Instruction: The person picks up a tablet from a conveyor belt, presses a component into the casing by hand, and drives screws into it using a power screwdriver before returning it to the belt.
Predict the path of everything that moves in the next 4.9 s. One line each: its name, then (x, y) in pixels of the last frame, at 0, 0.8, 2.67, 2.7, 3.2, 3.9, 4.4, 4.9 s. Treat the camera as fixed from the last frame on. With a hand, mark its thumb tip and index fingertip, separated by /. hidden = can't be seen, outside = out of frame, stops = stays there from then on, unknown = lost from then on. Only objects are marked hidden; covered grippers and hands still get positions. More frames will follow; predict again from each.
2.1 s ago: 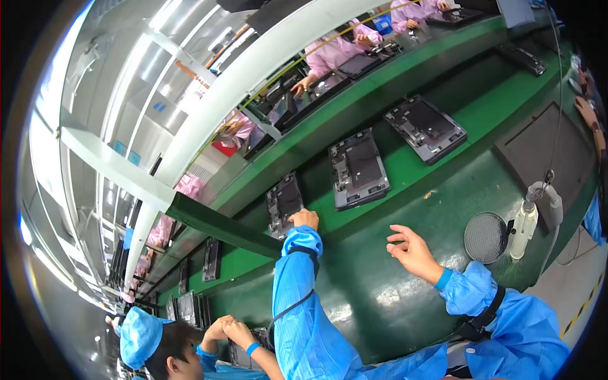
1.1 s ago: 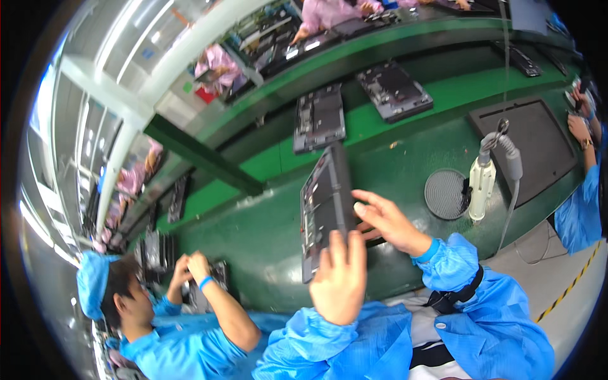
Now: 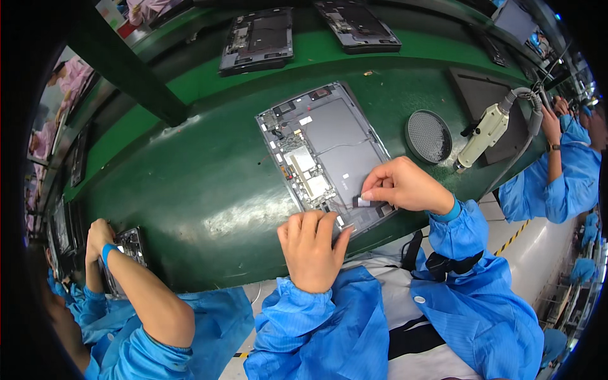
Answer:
cream power screwdriver: (484, 136) (484, 136) (488, 149) (486, 149) (495, 138) (485, 138) (479, 153) (424, 171)
small black wired component: (364, 201) (326, 223) (312, 230) (312, 230) (311, 231) (313, 233) (319, 228) (334, 227)
left hand: (343, 230)/(334, 215) (321, 231)/(316, 230) (328, 243)/(333, 225) (328, 243)/(334, 224) (324, 244)/(333, 223) (327, 246)/(334, 225) (334, 240)/(341, 219) (347, 239)/(346, 219)
right hand: (368, 195)/(368, 190) (369, 208)/(364, 196) (469, 160)/(485, 140) (467, 159)/(471, 136) (462, 132)/(458, 129) (449, 133)/(447, 132) (485, 115)/(467, 119) (381, 208)/(372, 188)

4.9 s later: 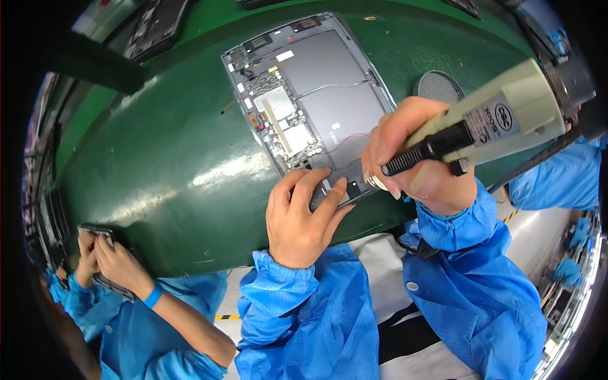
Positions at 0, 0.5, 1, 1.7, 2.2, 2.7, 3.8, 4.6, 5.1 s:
cream power screwdriver: (480, 128) (448, 143) (461, 185) (530, 119) (516, 97) (514, 99) (417, 165) (396, 177) (491, 101)
small black wired component: (323, 192) hidden hidden (300, 191) (292, 203) (297, 200) hidden hidden hidden
left hand: (339, 207)/(337, 183) (342, 205)/(341, 182) (341, 203)/(341, 182) (319, 205)/(322, 182) (316, 218)/(315, 193) (322, 215)/(321, 188) (340, 203)/(326, 180) (337, 187)/(326, 168) (310, 187)/(280, 162)
right hand: (394, 182)/(377, 145) (389, 184)/(376, 155) (398, 231)/(385, 185) (535, 112)/(499, 93) (477, 83)/(461, 80) (476, 85)/(463, 82) (362, 207)/(342, 167) (316, 213)/(318, 183) (472, 90)/(468, 80)

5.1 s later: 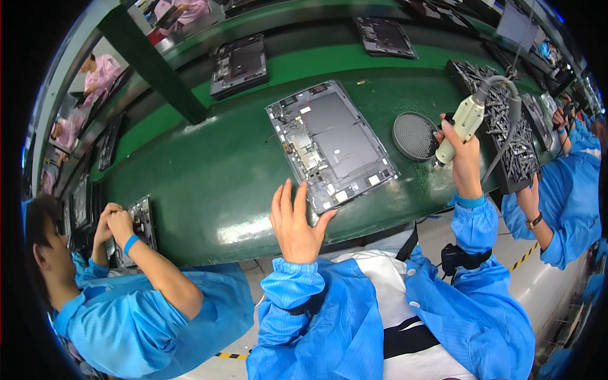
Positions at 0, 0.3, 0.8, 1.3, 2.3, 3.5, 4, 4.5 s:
open gray tablet casing: (330, 144) (326, 145) (311, 76) (311, 61) (293, 64) stops
open gray tablet casing: (239, 65) (239, 65) (239, 65) (233, 80) (324, 146) (351, 161) stops
cream power screwdriver: (461, 128) (454, 148) (454, 148) (454, 148) (454, 148) (477, 144) (486, 155) (500, 160)
left hand: (326, 211)/(305, 185) (317, 214)/(291, 177) (286, 113)/(272, 90) (237, 110)/(239, 92) (342, 219)/(347, 196) (434, 203)/(432, 195) (436, 204)/(440, 201) (442, 205)/(446, 203)
right hand: (443, 124)/(443, 119) (393, 196)/(403, 162) (322, 123)/(338, 97) (318, 91)/(328, 81) (338, 176)/(347, 134) (486, 140)/(451, 132) (492, 154)/(460, 147) (507, 157)/(485, 155)

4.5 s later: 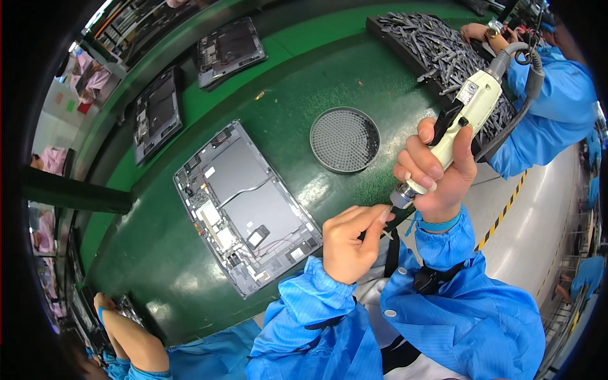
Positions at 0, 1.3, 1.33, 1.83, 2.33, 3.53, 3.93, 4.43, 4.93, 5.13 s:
open gray tablet casing: (230, 52) (230, 52) (230, 52) (230, 52) (230, 52) (230, 52) (230, 52) (230, 52) (181, 86) (181, 88)
cream power screwdriver: (454, 133) (456, 137) (457, 138) (466, 138) (463, 143) (441, 96) (421, 98) stops
left hand: (382, 214)/(388, 209) (382, 215)/(389, 207) (382, 215)/(389, 207) (383, 218)/(389, 210) (385, 221)/(388, 214) (335, 167)/(323, 120) (313, 163)/(293, 105) (174, 188)/(170, 183) (175, 118)/(155, 133) (166, 142)/(153, 152)
right hand: (467, 122)/(427, 133) (474, 125)/(434, 136) (474, 126)/(434, 136) (482, 127)/(444, 135) (475, 137)/(428, 141) (400, 106)/(394, 94) (373, 173)/(384, 141) (337, 174)/(344, 109) (341, 175)/(348, 116) (341, 173)/(347, 118)

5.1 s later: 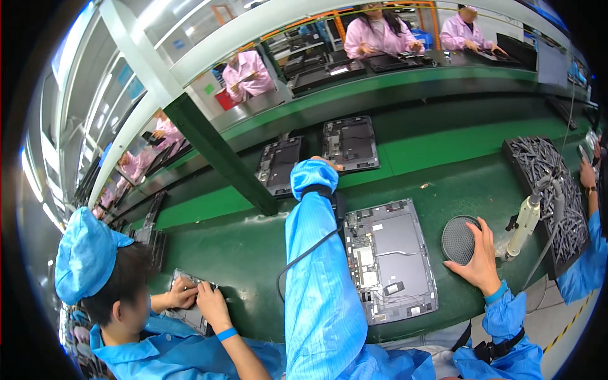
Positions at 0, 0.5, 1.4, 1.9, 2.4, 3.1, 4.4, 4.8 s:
open gray tablet casing: (350, 144) (344, 141) (291, 262) (301, 259) stops
round gray perforated screw tray: (463, 240) (461, 238) (459, 237) (467, 260) (468, 254) (474, 262) (471, 261) (470, 261)
left hand: (317, 180)/(300, 181) (332, 132)/(329, 138) (262, 303)/(253, 300) (347, 275)/(344, 265) (345, 279)/(342, 269) (457, 276)/(455, 250) (319, 241)/(325, 225) unknown
right hand: (451, 265)/(471, 224) (450, 260)/(468, 221) (451, 264)/(472, 218) (461, 284)/(480, 236) (459, 283)/(481, 237) (467, 289)/(488, 241) (446, 298)/(460, 259) (449, 292)/(463, 253)

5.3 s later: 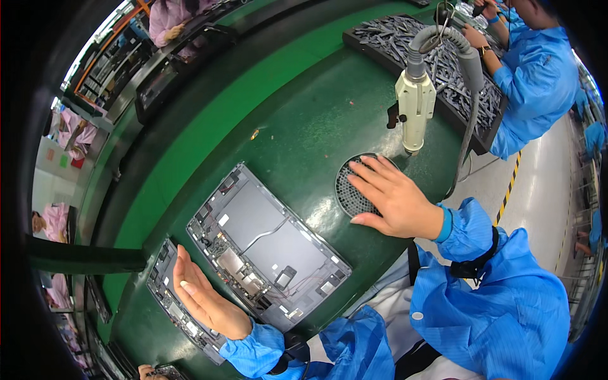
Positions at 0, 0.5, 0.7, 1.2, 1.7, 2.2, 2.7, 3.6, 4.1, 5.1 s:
open gray tablet casing: (267, 247) (267, 247) (267, 247) (267, 247) (267, 247) (267, 247) (267, 247) (267, 247) (267, 247) (266, 227)
round gray perforated screw tray: (367, 187) (366, 188) (362, 192) (362, 186) (361, 198) (359, 198) (359, 200) (366, 210) (371, 199) (345, 161)
right hand: (357, 219)/(354, 178) (375, 227)/(365, 161) (369, 225)/(359, 161) (365, 220)/(360, 155) (371, 269)/(353, 216) (374, 264)/(348, 214) (366, 248)/(356, 201) (374, 235)/(364, 163) (376, 228)/(370, 157) (328, 234)/(315, 203)

